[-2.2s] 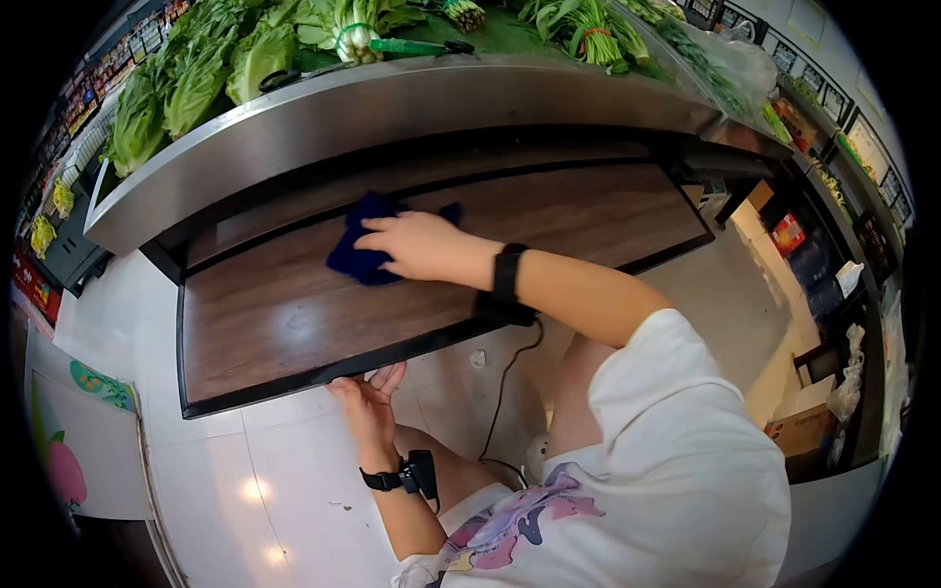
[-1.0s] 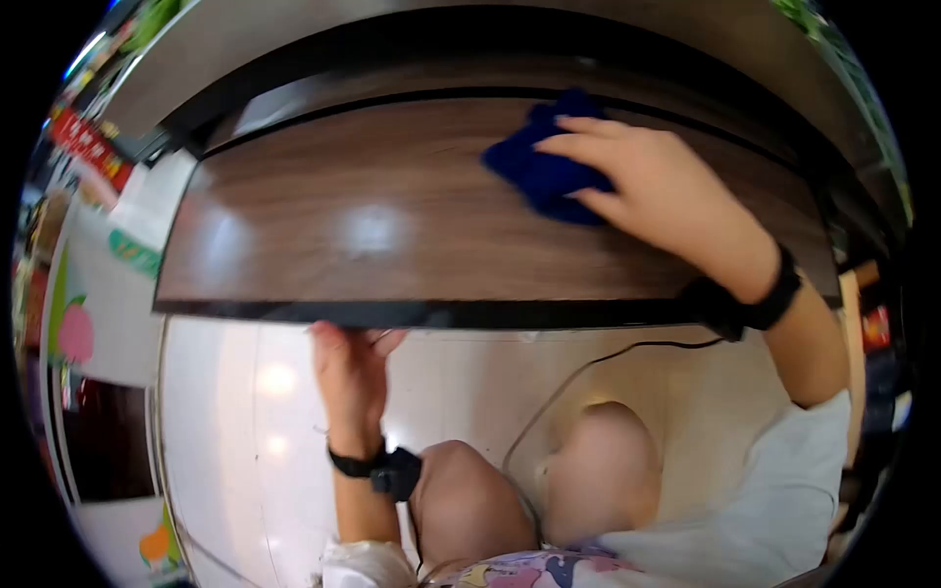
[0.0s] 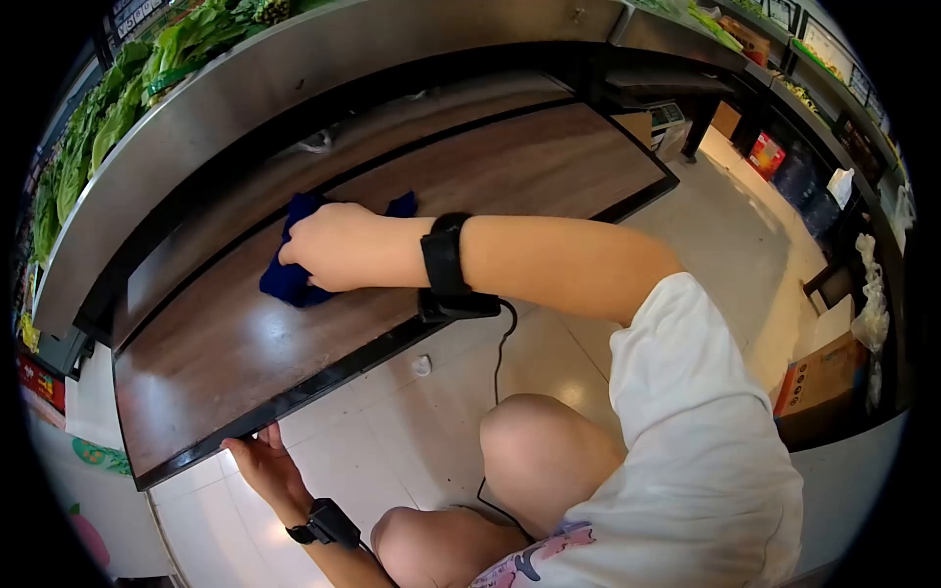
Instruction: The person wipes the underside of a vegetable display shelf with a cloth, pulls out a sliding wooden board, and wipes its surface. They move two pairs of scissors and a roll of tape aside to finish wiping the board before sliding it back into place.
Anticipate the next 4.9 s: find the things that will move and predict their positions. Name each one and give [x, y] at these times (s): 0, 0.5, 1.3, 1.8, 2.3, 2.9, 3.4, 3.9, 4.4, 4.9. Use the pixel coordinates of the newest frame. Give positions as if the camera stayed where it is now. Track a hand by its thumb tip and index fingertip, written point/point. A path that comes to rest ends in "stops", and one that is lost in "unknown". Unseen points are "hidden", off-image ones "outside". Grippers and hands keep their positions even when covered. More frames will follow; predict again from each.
dark blue cloth: [301, 253] [299, 269] [461, 114] [290, 182] [425, 125] [452, 118] [558, 91] [371, 141] [155, 288] [108, 340]
black-edged wooden board: [375, 272] [358, 295] [367, 278] [371, 276] [388, 267] [430, 248] [429, 251] [341, 291] [230, 353] [192, 377]
left hand: [222, 443]/[227, 409] [233, 458]/[237, 422] [231, 461]/[234, 421] [230, 461]/[235, 421] [227, 458]/[231, 422] [221, 462]/[222, 430] [225, 458]/[227, 427] [230, 457]/[240, 425] [240, 450]/[249, 417] [235, 445]/[253, 405]
right hand: [321, 278]/[299, 260] [325, 297]/[294, 278] [466, 121]/[463, 102] [307, 188]/[312, 182] [439, 130]/[430, 116] [473, 127]/[456, 108] [572, 98]/[566, 86] [384, 154]/[377, 142] [170, 288]/[173, 282] [112, 329]/[114, 324]

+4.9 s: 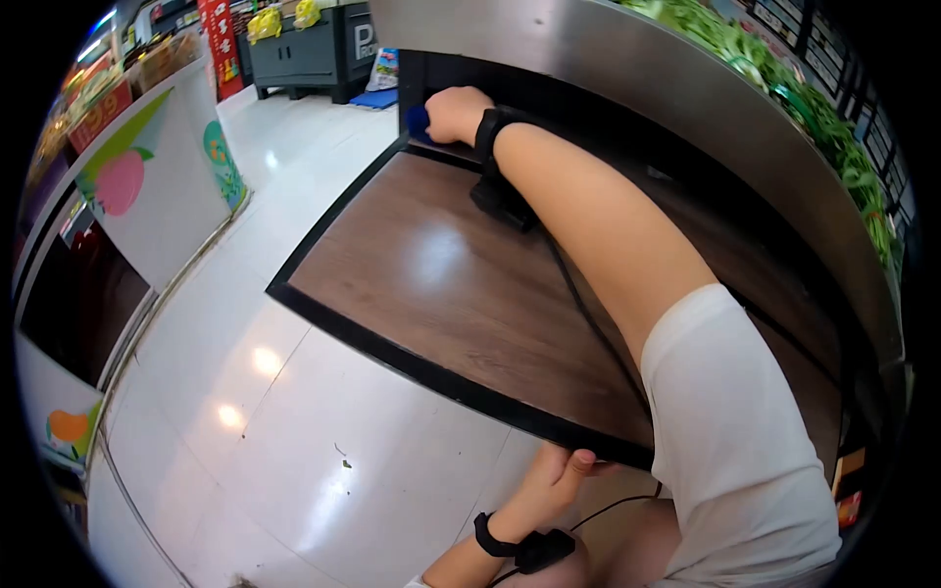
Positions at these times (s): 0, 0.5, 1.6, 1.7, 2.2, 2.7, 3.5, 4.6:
dark blue cloth: [419, 122] [380, 162] [836, 393] [837, 381] [837, 412] [827, 505] [826, 386] [830, 360]
black-edged wooden board: [566, 316] [567, 312] [652, 373] [654, 371] [648, 370] [644, 353] [659, 243] [705, 251]
left hand: [586, 449]/[590, 408] [581, 450]/[588, 409] [577, 447]/[576, 407] [564, 445]/[571, 407] [550, 446]/[545, 404] [539, 407]/[540, 359] [625, 211]/[613, 226] [728, 253]/[716, 246]
right hand: [444, 124]/[443, 122] [404, 176]/[382, 162] [834, 403]/[840, 387] [835, 392]/[840, 375] [835, 421]/[840, 404] [827, 513]/[833, 506] [819, 390]/[831, 386] [840, 351]/[844, 355]

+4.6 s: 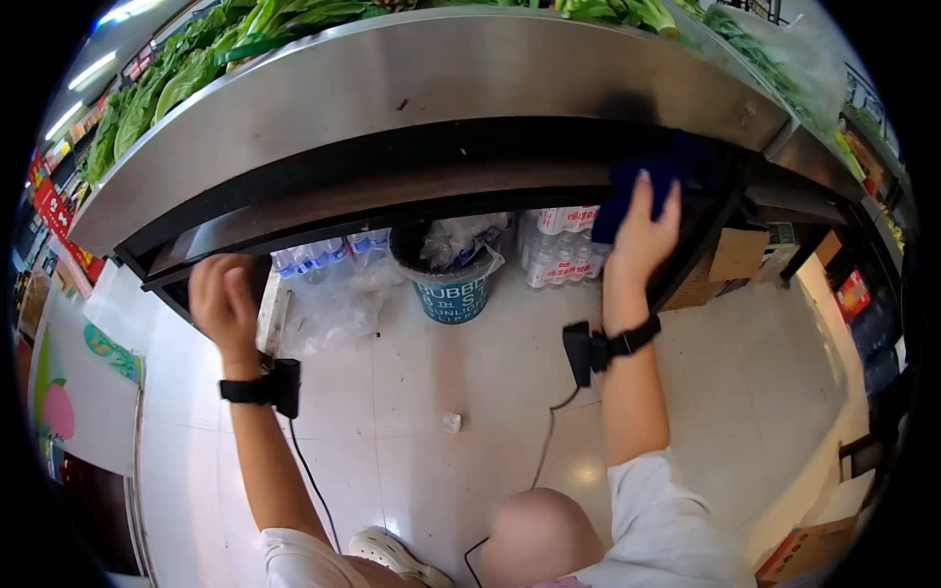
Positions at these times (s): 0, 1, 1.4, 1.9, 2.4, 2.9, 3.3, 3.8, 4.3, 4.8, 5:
dark blue cloth: [635, 198] [394, 164] [645, 147] [709, 159] [731, 172] [724, 192] [711, 245] [721, 197] [678, 266] [694, 232] [672, 283]
left hand: [233, 263]/[236, 259] [128, 361]/[142, 315] [228, 318]/[242, 279] [464, 355]/[451, 346] [453, 371]/[442, 367] [485, 362]/[476, 361] [497, 367]/[490, 367] [560, 234]/[573, 201] [557, 226]/[565, 192] [530, 287]/[555, 261] [495, 316]/[524, 303]
right hand: [638, 177]/[665, 174] [409, 193]/[375, 167] [641, 172]/[638, 140] [708, 178]/[710, 152] [727, 175]/[738, 155] [726, 205]/[732, 185] [728, 254]/[726, 239] [718, 211]/[733, 190] [673, 281]/[684, 261] [683, 250]/[696, 225] [675, 289]/[689, 270]

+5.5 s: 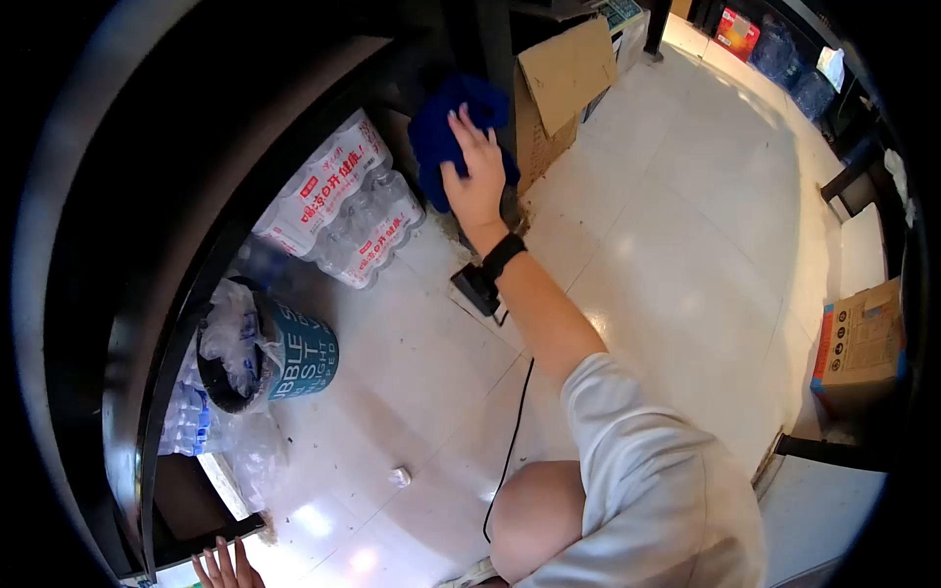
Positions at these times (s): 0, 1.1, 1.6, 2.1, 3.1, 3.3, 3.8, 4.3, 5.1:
dark blue cloth: [456, 132] [457, 236] [476, 237] [390, 290] [409, 179] [417, 201] [404, 194] [438, 101] [459, 253]
left hand: [239, 563]/[233, 540] [261, 569]/[254, 544] [253, 569]/[245, 544] [263, 575]/[256, 547] outside/[257, 575] outside/[262, 579] outside/[263, 582] outside/[257, 580] [224, 583]/[221, 565]
right hand: [445, 161]/[450, 115] [476, 220]/[474, 218] [489, 231]/[487, 228] [407, 263]/[395, 262] [437, 166]/[417, 160] [437, 181]/[414, 176] [429, 177]/[409, 173] [424, 119]/[434, 93] [484, 224]/[462, 184]

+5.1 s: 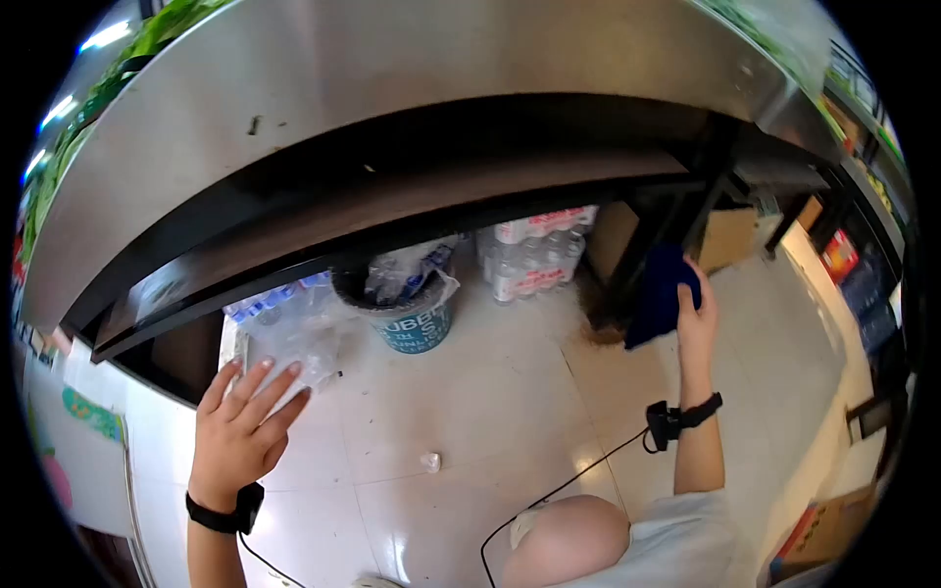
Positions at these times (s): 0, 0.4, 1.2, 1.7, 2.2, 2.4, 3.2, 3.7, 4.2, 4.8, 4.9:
dark blue cloth: [662, 294] [665, 201] [177, 337] [105, 369] [138, 444] [138, 410] [350, 313] [626, 134] [312, 211] [161, 279] [155, 284]
left hand: [271, 419]/[298, 399] [170, 375]/[162, 340] unknown
right hand: [684, 286]/[684, 261] [654, 216]/[672, 185] [189, 363]/[164, 354] [118, 392]/[115, 387] [119, 407]/[111, 392] [123, 385]/[114, 360] [362, 237]/[375, 205] [615, 127]/[646, 126] [263, 243]/[263, 184] [152, 297]/[125, 261] [147, 300]/[118, 267]

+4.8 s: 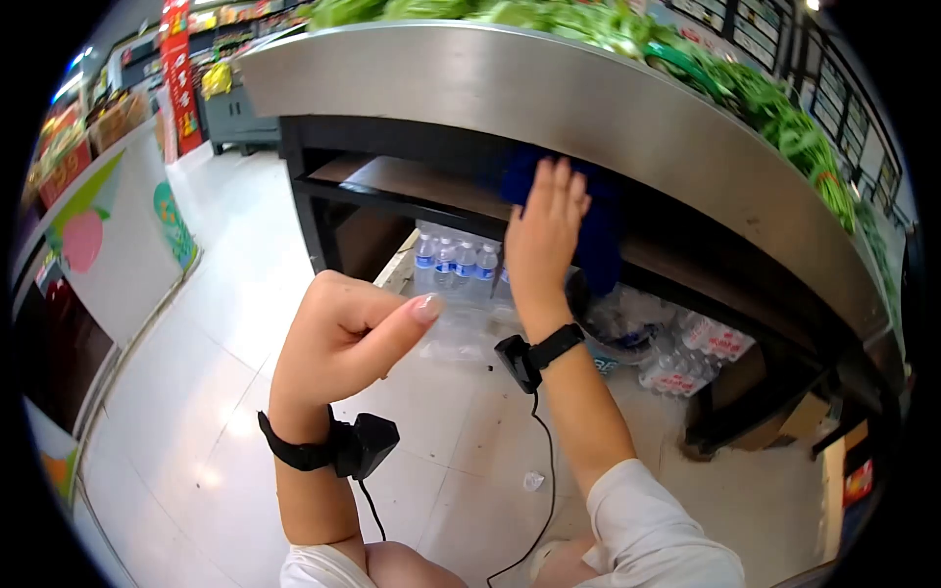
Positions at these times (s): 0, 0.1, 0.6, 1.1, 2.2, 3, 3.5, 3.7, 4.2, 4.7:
dark blue cloth: [573, 209] [561, 206] [356, 149] [310, 138] [317, 265] [306, 275] [306, 226] [317, 260] [340, 310] [330, 279]
left hand: [426, 303]/[378, 360] [383, 297]/[336, 358] [234, 291]/[223, 350] [179, 291]/[186, 352] [140, 319]/[163, 357] [103, 335]/[131, 377] [121, 325]/[147, 367] [131, 319]/[154, 360] [119, 327]/[144, 367] [140, 315]/[158, 352]
right hand: [522, 207]/[550, 161] [508, 202]/[532, 156] [324, 165]/[313, 139] [281, 161]/[275, 142] [305, 283]/[291, 271] [322, 270]/[326, 265] [300, 249]/[289, 235] [310, 278]/[302, 268] [339, 333]/[338, 327] [349, 292]/[335, 285]

